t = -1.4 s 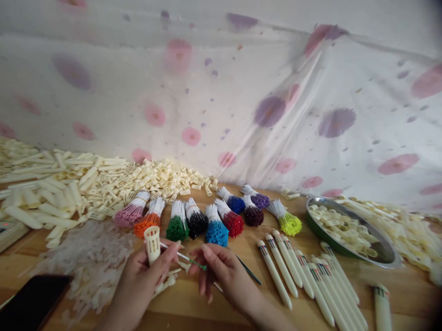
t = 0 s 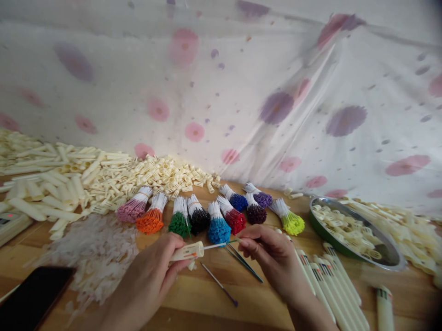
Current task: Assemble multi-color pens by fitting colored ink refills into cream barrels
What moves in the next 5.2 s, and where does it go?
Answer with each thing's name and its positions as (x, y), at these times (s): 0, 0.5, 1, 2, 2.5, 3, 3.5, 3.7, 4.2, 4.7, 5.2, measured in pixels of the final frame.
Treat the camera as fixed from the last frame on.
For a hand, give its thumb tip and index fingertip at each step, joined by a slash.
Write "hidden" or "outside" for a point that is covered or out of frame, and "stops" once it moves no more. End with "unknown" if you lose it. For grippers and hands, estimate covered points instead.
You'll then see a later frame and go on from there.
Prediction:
cream pen barrel: (181, 255) (182, 257) (184, 259) (184, 262) (186, 264) (189, 270) (191, 271) (190, 267) stops
green ink refill: (213, 246) (211, 251) (208, 253) (195, 262) (194, 264) (198, 269) hidden hidden hidden hidden hidden
left hand: (182, 259)/(185, 255) (185, 260)/(186, 259) (186, 263)/(187, 263) (187, 262)/(189, 263) (182, 265)/(190, 265) (185, 271)/(192, 272) (178, 267)/(192, 270) (178, 264)/(190, 268) (175, 265)/(189, 267) (173, 266)/(187, 267) (176, 263)/(186, 267)
right hand: (239, 238)/(237, 245) (234, 241)/(231, 248) (228, 247)/(225, 251) (209, 264)/(201, 265) (208, 275)/(192, 269) (209, 271)/(198, 277) (208, 274)/(194, 277) (211, 269)/(194, 264) (206, 266)/(192, 266) (199, 266)/(190, 267) (196, 267)/(193, 265)

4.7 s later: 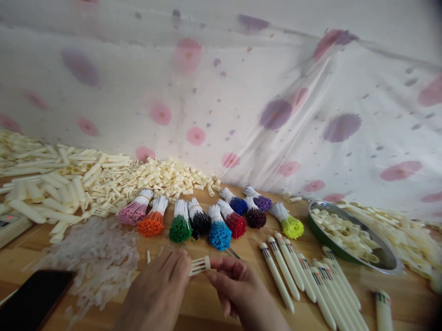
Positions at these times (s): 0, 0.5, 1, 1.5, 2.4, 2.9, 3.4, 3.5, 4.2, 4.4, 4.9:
cream pen barrel: (192, 268) (192, 267) (191, 270) (194, 268) (185, 274) (184, 265) (184, 256) (187, 242) (189, 242) stops
left hand: (176, 270)/(189, 271) (179, 266)/(189, 270) (183, 270)/(191, 277) (188, 269)/(192, 276) (161, 272)/(171, 271) unknown
right hand: (203, 269)/(192, 271) (200, 270)/(196, 268) (203, 270)/(199, 271) (206, 263)/(200, 270) (210, 241)/(212, 243) (205, 221)/(204, 218) (202, 214)/(206, 215) (202, 214)/(206, 213) (203, 224)/(205, 218) (211, 226)/(211, 227) (210, 233)/(213, 241)

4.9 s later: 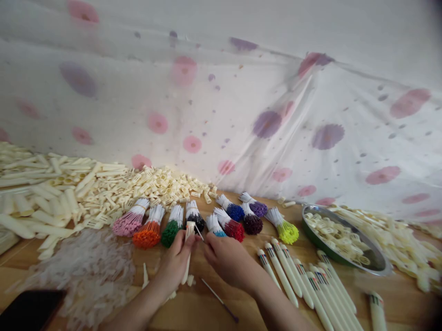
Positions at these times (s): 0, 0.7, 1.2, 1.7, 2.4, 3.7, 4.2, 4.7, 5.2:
cream pen barrel: (188, 252) (171, 237) (196, 247) (199, 254) (200, 254) (202, 258) stops
black ink refill: (201, 236) (196, 240) (235, 228) (230, 247) (230, 249) (229, 253) (230, 254) (231, 257) (230, 259)
left hand: (196, 231)/(194, 240) (190, 233)/(185, 246) (199, 251)/(204, 246) (205, 257)/(208, 250) (205, 257)/(207, 254) (205, 260)/(210, 255) (208, 260)/(212, 256) stops
right hand: (208, 242)/(210, 250) (218, 249)/(206, 251) (258, 226)/(254, 226) (254, 247)/(248, 250) (256, 251)/(248, 249) (251, 257)/(245, 256) (251, 257)/(245, 255) (253, 252)/(247, 255) (255, 259)/(248, 260)

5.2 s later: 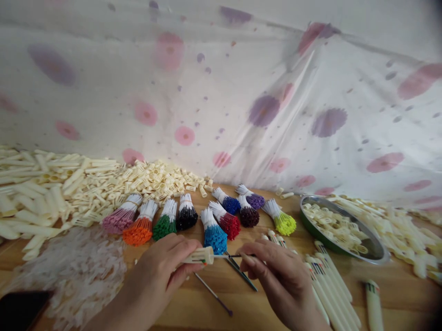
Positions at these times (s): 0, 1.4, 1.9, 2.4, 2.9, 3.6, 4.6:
cream pen barrel: (193, 257) (195, 263) (193, 261) (197, 264) (198, 267) (197, 269) (173, 241)
teal tweezers: (242, 273) hidden hidden hidden hidden hidden (230, 259)
left hand: (197, 258)/(205, 252) (202, 266)/(211, 258) (199, 261)/(207, 256) (201, 269)/(210, 260) (208, 274)/(214, 265) (207, 276)/(215, 265) (177, 246)/(184, 234)
right hand: (246, 256)/(238, 258) (234, 269)/(225, 259) (222, 271)/(216, 258) (231, 268)/(219, 261) (232, 266)/(221, 261) (231, 268)/(219, 262) (233, 263)/(233, 260)

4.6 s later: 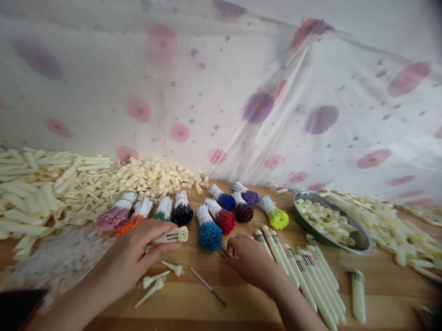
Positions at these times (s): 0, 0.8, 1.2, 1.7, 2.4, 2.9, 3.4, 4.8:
cream pen barrel: (167, 237) (176, 258) (179, 266) (180, 266) (181, 261) (178, 251) (179, 262) (163, 231)
teal tweezers: (224, 253) (227, 265) (216, 264) (216, 265) (203, 268) (203, 262) (222, 265) (222, 264)
left hand: (171, 242)/(178, 230) (181, 262)/(191, 256) (186, 274)/(203, 254) (186, 275)/(202, 254) (185, 265)/(198, 258) (182, 254)/(193, 245) (188, 271)/(201, 255) (174, 235)/(171, 227)
right hand: (227, 257)/(228, 254) (217, 267)/(211, 259) (211, 272)/(207, 266) (212, 272)/(212, 276) (216, 275)/(209, 266) (217, 264)/(213, 254) (212, 274)/(211, 273) (229, 261)/(226, 262)

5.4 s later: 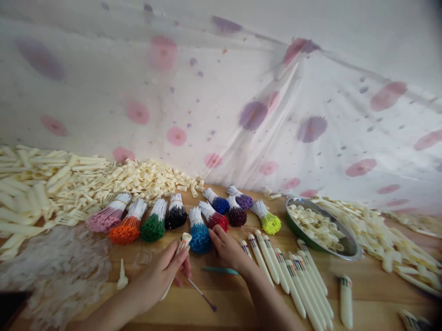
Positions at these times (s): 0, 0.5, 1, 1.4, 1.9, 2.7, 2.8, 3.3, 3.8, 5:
cream pen barrel: (177, 260) (181, 254) (190, 263) (190, 262) (177, 238) (191, 247) (192, 248) (192, 250) (194, 253) (197, 260)
light blue ink refill: hidden hidden hidden hidden (203, 257) (226, 244) (225, 246) (223, 250) (225, 252) hidden
left hand: (193, 245)/(190, 263) (198, 237)/(195, 248) (201, 236)/(200, 247) (200, 234)/(201, 244) (199, 235)/(188, 250) (194, 248)/(198, 247) (194, 250)/(198, 249) (194, 252)/(200, 248) (196, 254)/(202, 250) (195, 263)/(209, 256)
right hand: (211, 231)/(211, 241) (200, 229)/(205, 229) (198, 237)/(200, 233) (205, 237)/(205, 249) (215, 262)/(220, 275) (246, 240)/(251, 255) (244, 243)/(250, 257) (244, 245)/(247, 258) (245, 248)/(249, 263) (214, 263)/(217, 269)

